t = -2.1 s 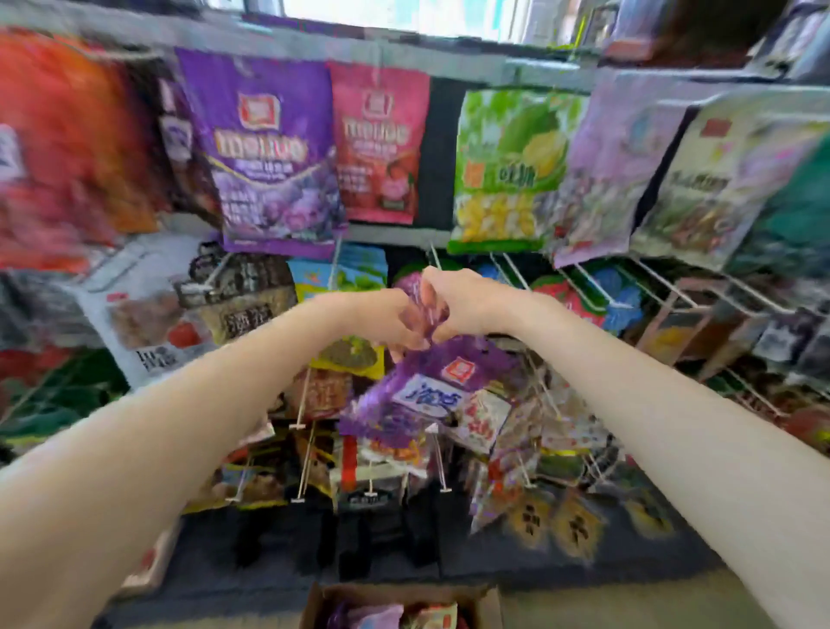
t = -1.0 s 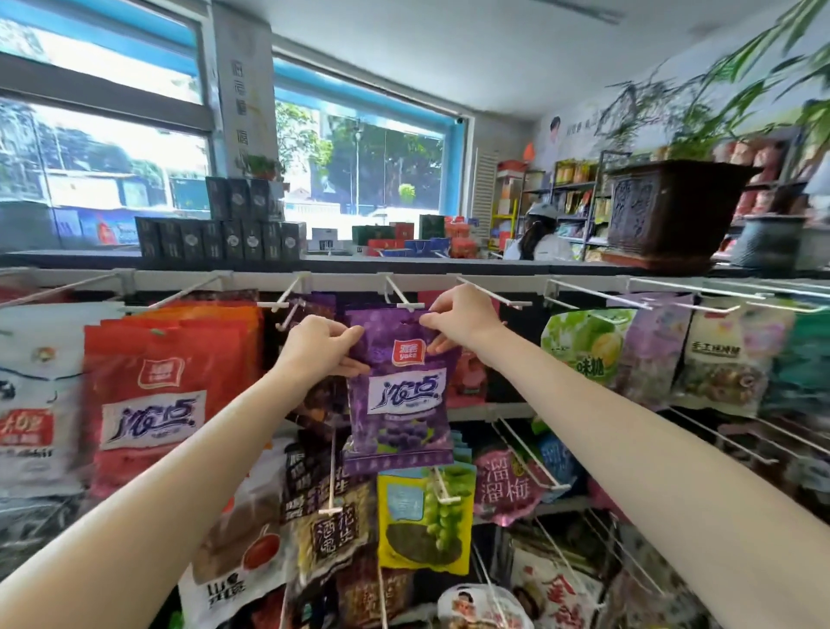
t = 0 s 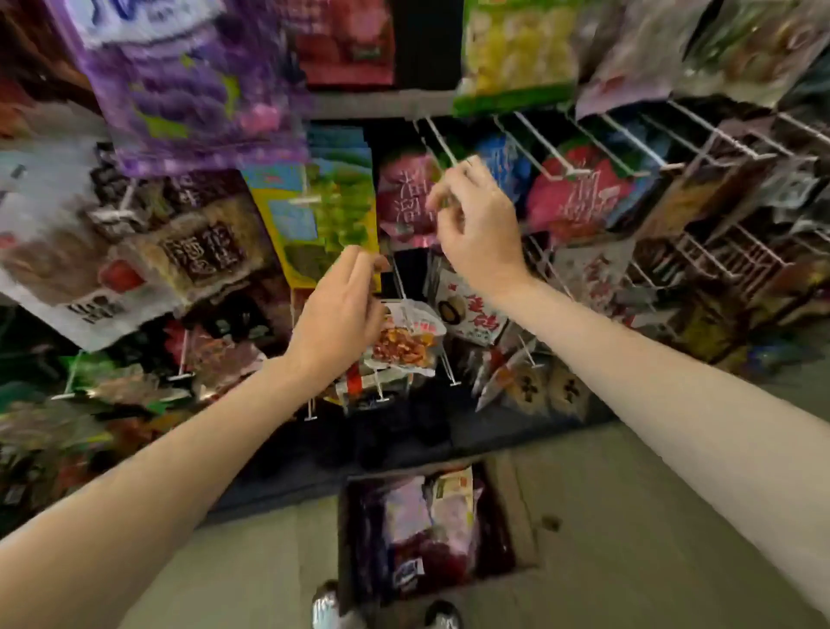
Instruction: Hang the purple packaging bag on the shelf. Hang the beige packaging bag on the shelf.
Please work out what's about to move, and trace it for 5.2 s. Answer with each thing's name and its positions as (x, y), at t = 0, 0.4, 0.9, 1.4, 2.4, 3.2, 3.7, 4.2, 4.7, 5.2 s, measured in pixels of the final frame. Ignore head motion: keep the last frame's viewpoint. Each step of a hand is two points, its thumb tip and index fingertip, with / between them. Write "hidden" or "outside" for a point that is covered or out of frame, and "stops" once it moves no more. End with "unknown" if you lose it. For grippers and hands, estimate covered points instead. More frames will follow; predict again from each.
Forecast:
beige lollipop bag: (453, 499) (453, 499) (451, 495) (445, 495) (562, 265) outside outside outside outside outside
left hand: (369, 296)/(381, 270) (401, 444)/(405, 430) (417, 503)/(420, 489) (417, 496)/(419, 481) (557, 78)/(517, 94) outside outside outside (768, 130)/(772, 103) (436, 426)/(447, 399)
right hand: (453, 204)/(438, 211) (489, 419)/(485, 435) (448, 512)/(454, 506) (449, 500)/(451, 501) (702, 87)/(699, 99) outside outside outside outside (504, 456)/(498, 450)

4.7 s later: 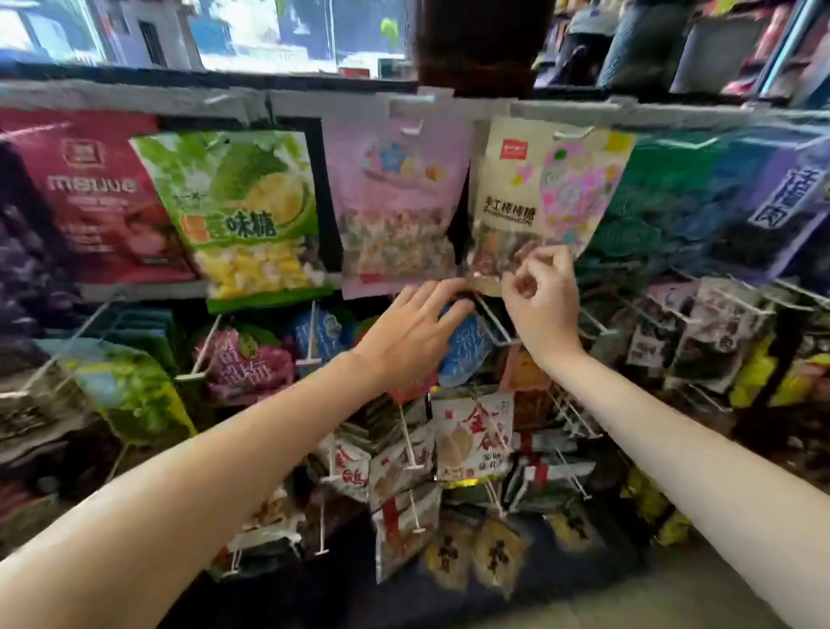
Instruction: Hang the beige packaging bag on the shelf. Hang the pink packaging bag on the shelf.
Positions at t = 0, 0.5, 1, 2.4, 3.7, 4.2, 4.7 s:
pink candy bag: outside outside outside (231, 574) (588, 261) (457, 263) (432, 227)
left hand: (438, 339)/(455, 313) outside/(234, 593) outside (251, 434)/(309, 360) (568, 160)/(553, 172) (443, 120)/(428, 133) (404, 90)/(394, 113)
right hand: (505, 274)/(515, 292) outside outside (246, 382)/(292, 415) (633, 160)/(609, 160) (501, 122)/(484, 127) (457, 104)/(443, 114)

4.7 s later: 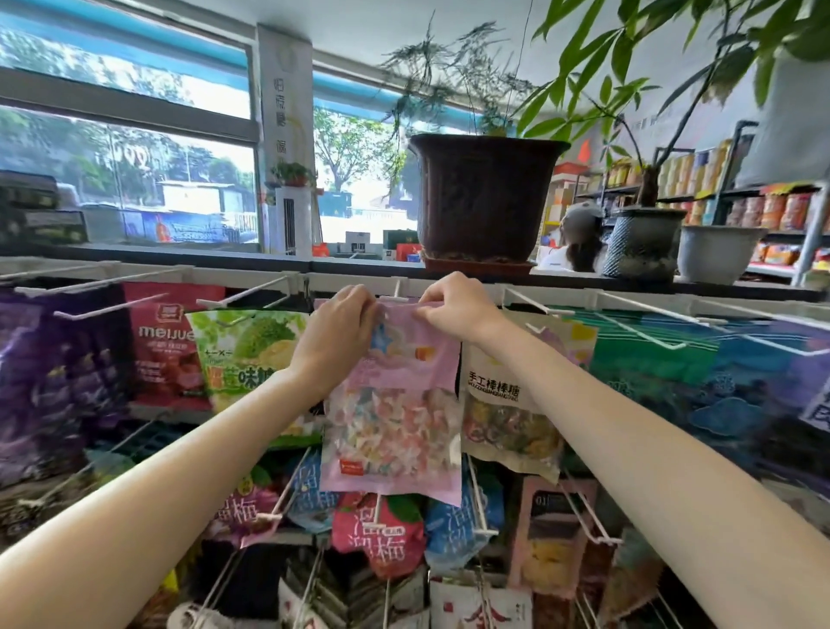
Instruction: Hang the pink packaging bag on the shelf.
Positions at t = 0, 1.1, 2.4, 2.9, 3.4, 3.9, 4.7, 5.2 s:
pink candy bag: (396, 402) (334, 401) (334, 401) (334, 401) (334, 401) (334, 401) hidden hidden
pink candy bag: hidden outside outside outside (241, 478) (399, 401) (397, 385) (418, 400)
left hand: (374, 297)/(368, 311) outside outside (166, 614)/(177, 623) (210, 352)/(220, 372) (359, 310)/(358, 328) (328, 379)/(343, 349) outside
right hand: (422, 306)/(414, 311) (328, 613)/(335, 581) outside outside (272, 364)/(273, 378) (399, 317)/(408, 323) (441, 298)/(410, 303) outside

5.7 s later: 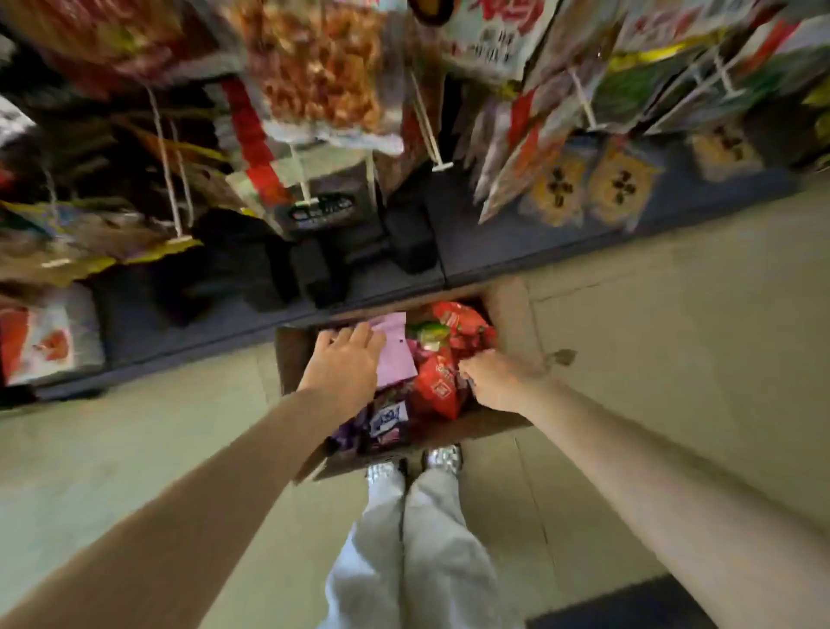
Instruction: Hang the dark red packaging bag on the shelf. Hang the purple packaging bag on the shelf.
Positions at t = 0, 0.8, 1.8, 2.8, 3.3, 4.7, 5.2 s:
left hand: (367, 359)/(377, 326) (414, 378)/(420, 354) unknown
right hand: (475, 380)/(463, 381) (465, 357)/(455, 364) unknown

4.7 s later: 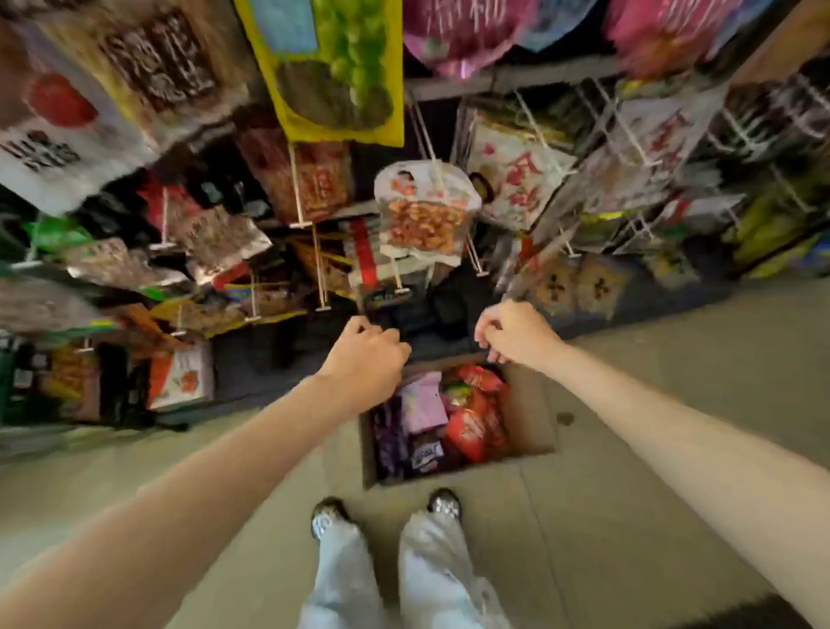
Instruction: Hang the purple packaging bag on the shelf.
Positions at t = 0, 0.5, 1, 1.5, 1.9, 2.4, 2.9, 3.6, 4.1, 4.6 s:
purple Meijue gummy bag: hidden (398, 411) (393, 406) (461, 287) outside hidden hidden hidden hidden hidden
left hand: (392, 360)/(399, 358) (378, 419)/(379, 412) (368, 415)/(375, 408) (434, 252)/(442, 250) unknown
right hand: (490, 327)/(481, 348) (422, 425)/(431, 431) (406, 406)/(405, 405) (463, 215)/(475, 216) unknown

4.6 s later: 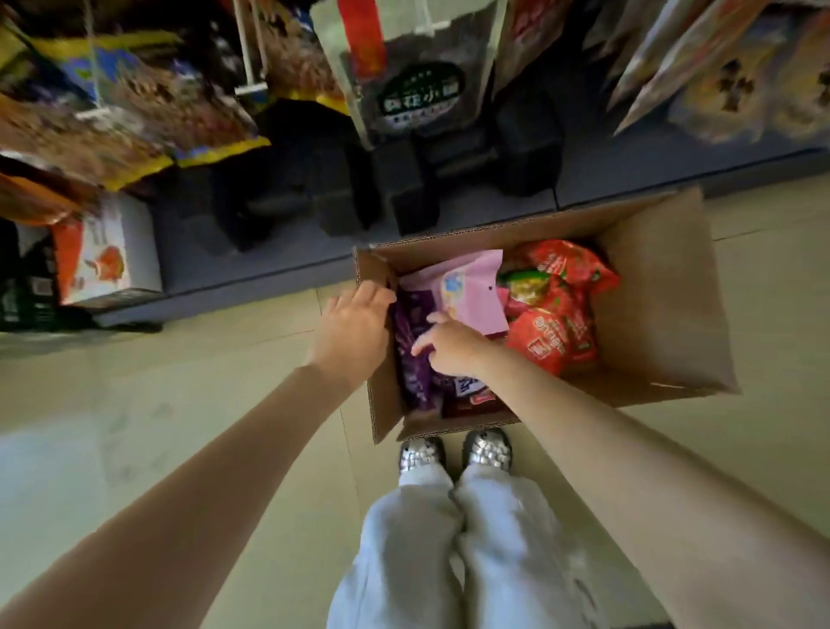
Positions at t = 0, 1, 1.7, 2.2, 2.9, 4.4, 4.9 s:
purple candy bag with white label: hidden hidden hidden hidden hidden (430, 328) (414, 341)

